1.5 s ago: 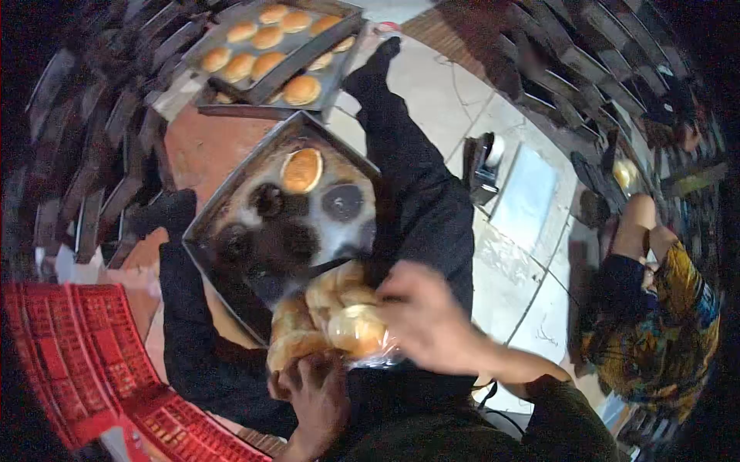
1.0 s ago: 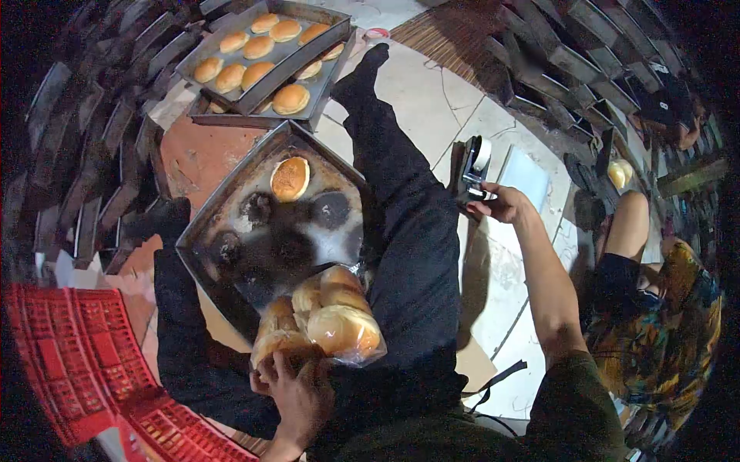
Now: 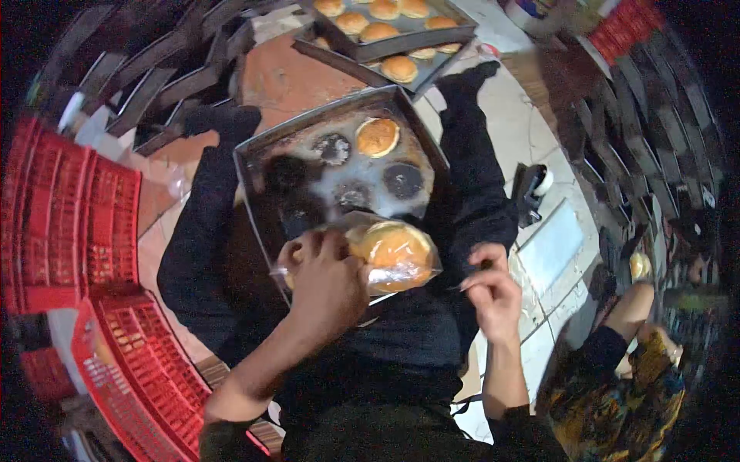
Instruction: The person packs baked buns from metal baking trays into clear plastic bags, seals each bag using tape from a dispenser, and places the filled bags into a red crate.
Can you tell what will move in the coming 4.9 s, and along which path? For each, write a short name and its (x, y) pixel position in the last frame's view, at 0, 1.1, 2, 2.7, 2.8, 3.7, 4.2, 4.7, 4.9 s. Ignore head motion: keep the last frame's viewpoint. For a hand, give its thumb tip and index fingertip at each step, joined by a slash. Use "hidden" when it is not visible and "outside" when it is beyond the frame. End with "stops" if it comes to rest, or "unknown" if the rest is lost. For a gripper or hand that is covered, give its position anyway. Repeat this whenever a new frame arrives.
clear bag packed with buns: (372, 256) (365, 258) (343, 262) (382, 270) (383, 269) (384, 266) (373, 262) (362, 266) (358, 272)
left hand: (360, 270)/(359, 262) (370, 280)/(363, 273) (325, 288)/(336, 267) (334, 283)/(331, 269) (334, 282)/(331, 270) (331, 278)/(330, 267) (336, 271)/(325, 248) (338, 271)/(332, 268) (341, 276)/(333, 272)
right hand: (462, 288)/(462, 282) (422, 195)/(437, 191) (392, 277)/(397, 266) (496, 202)/(497, 196) (553, 195)/(555, 194) (528, 219)/(521, 217) (421, 289)/(432, 281) (379, 258)/(405, 246) (376, 238)/(403, 209)

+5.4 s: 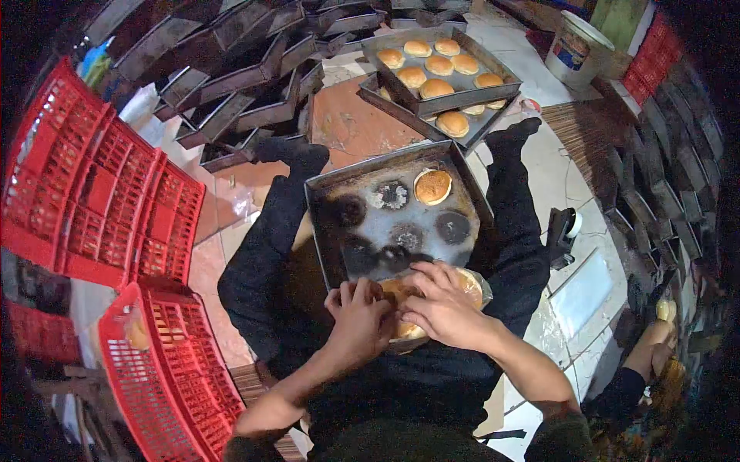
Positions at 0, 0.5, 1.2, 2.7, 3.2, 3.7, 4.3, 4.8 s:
clear bag packed with buns: (410, 303) (452, 302) (481, 300) (406, 298) (402, 289) (414, 298) (255, 367) (115, 417)
stained baking tray with one bun: (399, 226) (399, 226) (399, 226) (399, 226) (399, 226) (399, 226) (399, 226) (376, 246)
left hand: (389, 316)/(386, 306) (387, 319)/(390, 306) (392, 312)/(384, 309) (384, 323)/(383, 314) (372, 294)/(369, 286) (416, 287)/(401, 257) (254, 366)/(254, 327) (127, 421)/(129, 402)
right hand: (408, 313)/(407, 300) (439, 302)/(439, 292) (569, 245)/(564, 247) (401, 301)/(417, 285) (423, 328)/(463, 302) (456, 288)/(422, 279) (362, 306)/(342, 282) (370, 330)/(361, 277)

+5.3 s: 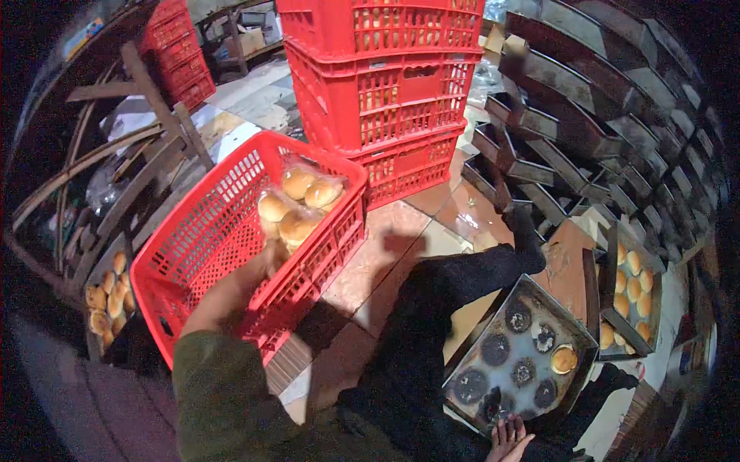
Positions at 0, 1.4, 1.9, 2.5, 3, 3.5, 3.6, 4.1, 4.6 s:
clear bag packed with buns: (289, 218) hidden (238, 215) stops
stained baking tray with one bun: (519, 358) (554, 389) (533, 368) (526, 356) (516, 335) (529, 367) stops
left hand: (300, 223)/(311, 241) (514, 409)/(521, 388) (481, 430)/(484, 427) (448, 396)/(456, 391) (437, 375)/(441, 371) (448, 429)/(460, 415) (455, 436)/(466, 421) (471, 436)/(476, 420) (527, 448)/(539, 431)
right hand: (537, 432)/(519, 416) outside outside outside outside outside outside unknown

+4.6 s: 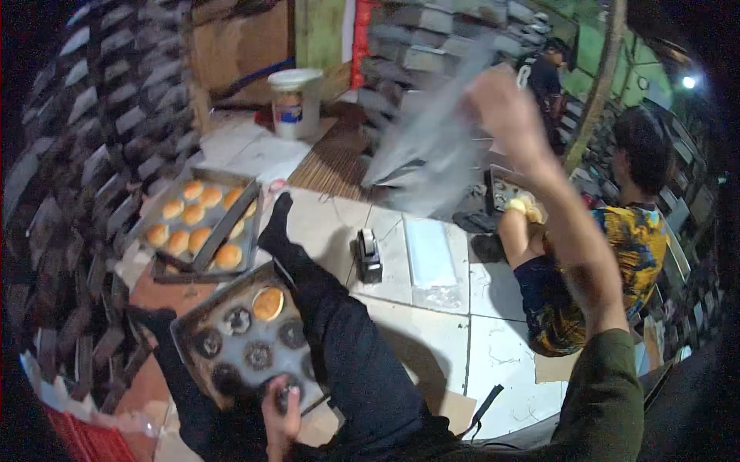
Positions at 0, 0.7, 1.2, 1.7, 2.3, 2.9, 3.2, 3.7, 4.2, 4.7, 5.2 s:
stained baking tray with one bun: (249, 346) (249, 346) (249, 346) (249, 346) (249, 346) (249, 346) (249, 346) (249, 346) (223, 348) (246, 421) (246, 421)
metal baking tray of buns: (197, 217) (197, 217) (197, 217) (197, 217) (197, 217) (197, 217) (197, 217) (197, 217) (197, 217) (195, 215) (216, 256)
clear plastic bag: (434, 144) (366, 357) (248, 366) (163, 367) (179, 380) (170, 389) (188, 390) (196, 372) (195, 350) (121, 422) (149, 439)
left hand: (298, 390)/(284, 376) (312, 363)/(310, 351) (111, 331)/(126, 346) (57, 362)/(72, 367) (168, 359)/(179, 363) (171, 385)/(160, 382) (182, 385)/(179, 382) (194, 386)/(179, 376) (182, 381)/(187, 379) outside outside
right hand: (481, 95)/(475, 98) (348, 258)/(357, 249) (430, 209)/(433, 204) (325, 370)/(318, 357) (327, 357)/(313, 313) (228, 376)/(224, 365) (239, 403)/(238, 393) (220, 375)/(204, 361) (247, 305)/(237, 296) (194, 226)/(199, 241) (234, 274)/(238, 270)

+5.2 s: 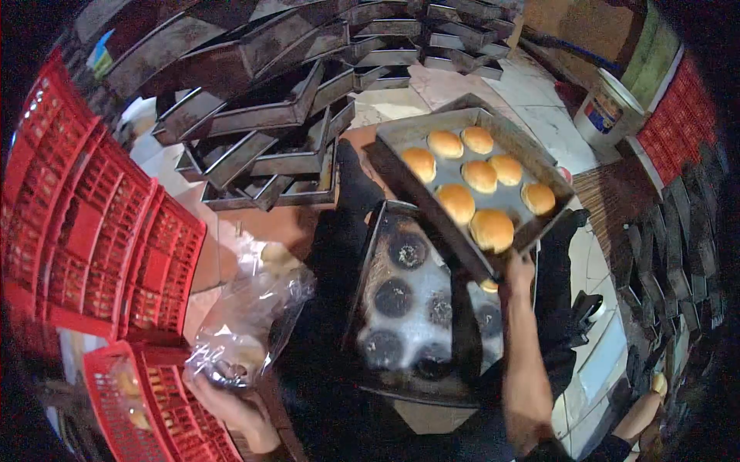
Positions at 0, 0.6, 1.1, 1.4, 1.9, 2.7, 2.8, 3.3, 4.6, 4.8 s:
metal baking tray of buns: (474, 182) (460, 310) (467, 308) stops
clear plastic bag: (249, 323) (226, 361) (480, 368) (508, 293) (435, 245) (416, 228) (415, 235) (384, 237) (501, 358) (484, 353)
stack of three golden buns: (491, 229) (491, 229) (491, 229) (491, 229) (450, 394) (415, 345) (413, 345) (381, 283) (518, 326) (475, 324)
left hand: (190, 369)/(189, 356) (170, 414)/(166, 399) (478, 370)/(460, 350) (429, 314)/(426, 307) (377, 281)/(376, 279) (292, 230)/(306, 246) (298, 232)/(307, 243) (189, 222)/(242, 245) (556, 388)/(532, 379) (549, 410)/(548, 399)
right hand: (510, 237)/(512, 234) (469, 429)/(500, 409) (495, 414)/(502, 394) (542, 352)/(557, 333) (454, 405)/(458, 376) (412, 358)/(433, 321) (411, 361)/(426, 325) (385, 287)/(390, 279) (559, 378)/(564, 348) (499, 373)/(530, 350)

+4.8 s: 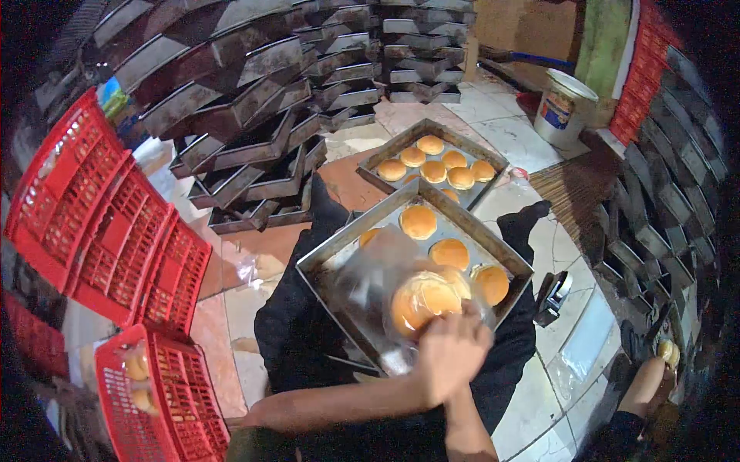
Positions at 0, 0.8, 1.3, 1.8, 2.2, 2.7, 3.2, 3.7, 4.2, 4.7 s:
clear plastic bag: (405, 295) (377, 324) (374, 345) (421, 355) (434, 364) (455, 403) (463, 394) (467, 406) (468, 396) (476, 399)
stack of three golden buns: (428, 300) (391, 324) (388, 336) (389, 332) (400, 341) (420, 354) (407, 347) (414, 358) (428, 361) (427, 359)
left hand: (476, 343)/(471, 331) (481, 339)/(476, 324) (439, 365)/(439, 353) (526, 429)/(527, 427) (513, 418)/(519, 399) (436, 432)/(426, 429) (473, 449)/outside (422, 331)/(429, 314) (431, 340)/(432, 325) (411, 260)/(406, 273)
right hand: (430, 320)/(458, 300) (400, 320)/(432, 295) (405, 318)/(425, 296) (399, 317)/(412, 296) (403, 322)/(411, 299) (419, 362)/(443, 318) (402, 370)/(433, 316) (428, 352)/(437, 323) (478, 405)/(469, 386) (492, 277)/(496, 258)

